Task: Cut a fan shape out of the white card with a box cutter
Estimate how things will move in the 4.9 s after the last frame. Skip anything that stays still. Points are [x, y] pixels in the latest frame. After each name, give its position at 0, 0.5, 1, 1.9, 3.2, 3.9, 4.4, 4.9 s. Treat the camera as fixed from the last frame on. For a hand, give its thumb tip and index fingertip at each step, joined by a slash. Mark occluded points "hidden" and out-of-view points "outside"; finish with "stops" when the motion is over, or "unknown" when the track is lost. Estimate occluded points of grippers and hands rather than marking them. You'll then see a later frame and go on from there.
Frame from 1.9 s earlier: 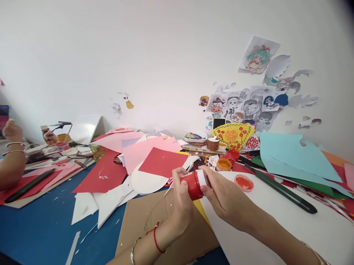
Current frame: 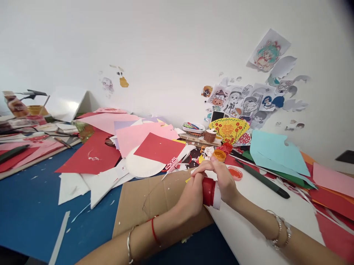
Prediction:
red paint jar with white lid: [210, 192] [197, 182] [184, 160] [188, 157] [188, 157] [188, 157] [188, 157] hidden
plain white jar lid: hidden hidden hidden hidden [225, 149] [248, 147] [259, 147] [253, 145]
right hand: [212, 157]/[195, 179] [203, 184]/[199, 173] [192, 149]/[190, 153] [195, 150]/[194, 146] [242, 161]/[240, 140] [248, 146]/[247, 140] [267, 142]/[253, 141] [249, 148]/[255, 135]

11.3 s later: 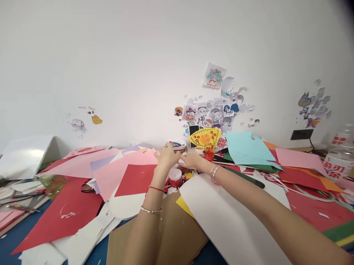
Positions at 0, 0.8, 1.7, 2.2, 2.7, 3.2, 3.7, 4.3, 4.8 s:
brown paint jar: [178, 152] [184, 168] stops
plain white jar lid: [182, 146] [184, 163] stops
clear lid with orange-red paint: [218, 177] [217, 173] [212, 148] [209, 150] [211, 150] [215, 150] [232, 156] [226, 151] [229, 147]
orange-red paint jar: [209, 156] [209, 156] [209, 156] [209, 156] [211, 157] [213, 158] [229, 167] [224, 162] [225, 157]
left hand: [176, 152]/[172, 146] [176, 155]/[173, 150] [180, 158]/[176, 154] [179, 157]/[176, 154] [180, 156]/[177, 152] [221, 167]/[213, 154] [233, 169]/[239, 171] [235, 166]/[234, 168] [236, 166]/[228, 165]
right hand: [179, 164]/[182, 159] [218, 179]/[210, 171] [210, 150]/[214, 151] [207, 153]/[207, 151] unknown

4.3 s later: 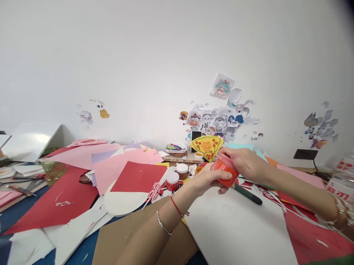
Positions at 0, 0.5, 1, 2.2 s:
orange-red paint jar: [224, 172] [224, 167] [213, 168] hidden
left hand: [235, 178]/[233, 179] [236, 177]/[227, 175] [222, 178]/[215, 165] [180, 149]/[174, 137]
right hand: [225, 154]/[226, 166] [224, 152]/[226, 167] [210, 154]/[210, 157] [196, 155]/[199, 151]

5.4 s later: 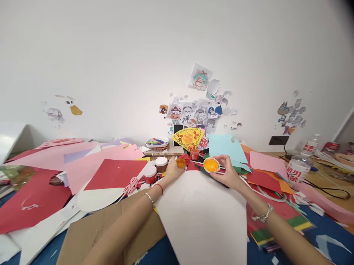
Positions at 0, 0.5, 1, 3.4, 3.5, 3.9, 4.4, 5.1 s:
yellow paint jar: hidden [181, 162] [177, 159] [160, 155] [162, 155] [172, 158] [176, 157] [187, 168]
white lid with yellow paint: [211, 165] [194, 156] [180, 151] [160, 148] [160, 148] [176, 155] [180, 159] [187, 164]
right hand: [210, 172]/[218, 161] [194, 162]/[197, 151] [183, 157]/[176, 143] [156, 146]/[162, 148] [157, 145]/[163, 147] [170, 155]/[176, 153] [170, 152]/[175, 149] [170, 160]/[172, 158]

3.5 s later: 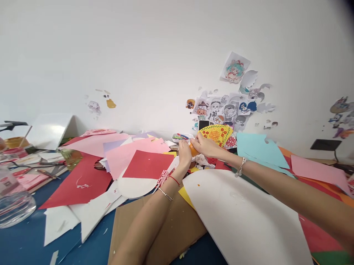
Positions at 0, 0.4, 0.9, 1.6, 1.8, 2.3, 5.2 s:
yellow paint jar: [194, 149] [200, 154] [204, 153] [214, 166] stops
white lid with yellow paint: [193, 142] [204, 151] [209, 155] [215, 162] stops
crumpled white tissue: [201, 160] [201, 160] [201, 160] [200, 160] [199, 147] [186, 141] hidden
left hand: [186, 141]/[189, 141] [184, 136]/[182, 135] [168, 129]/[174, 130] [172, 132]/[176, 132] [172, 135]/[178, 135] [180, 136]/[185, 139] [49, 217]/[50, 221]
right hand: [191, 139]/[196, 142] [199, 151]/[205, 149] [199, 147]/[203, 145] [197, 156]/[199, 153] [201, 144]/[202, 145] [190, 147]/[191, 149] unknown

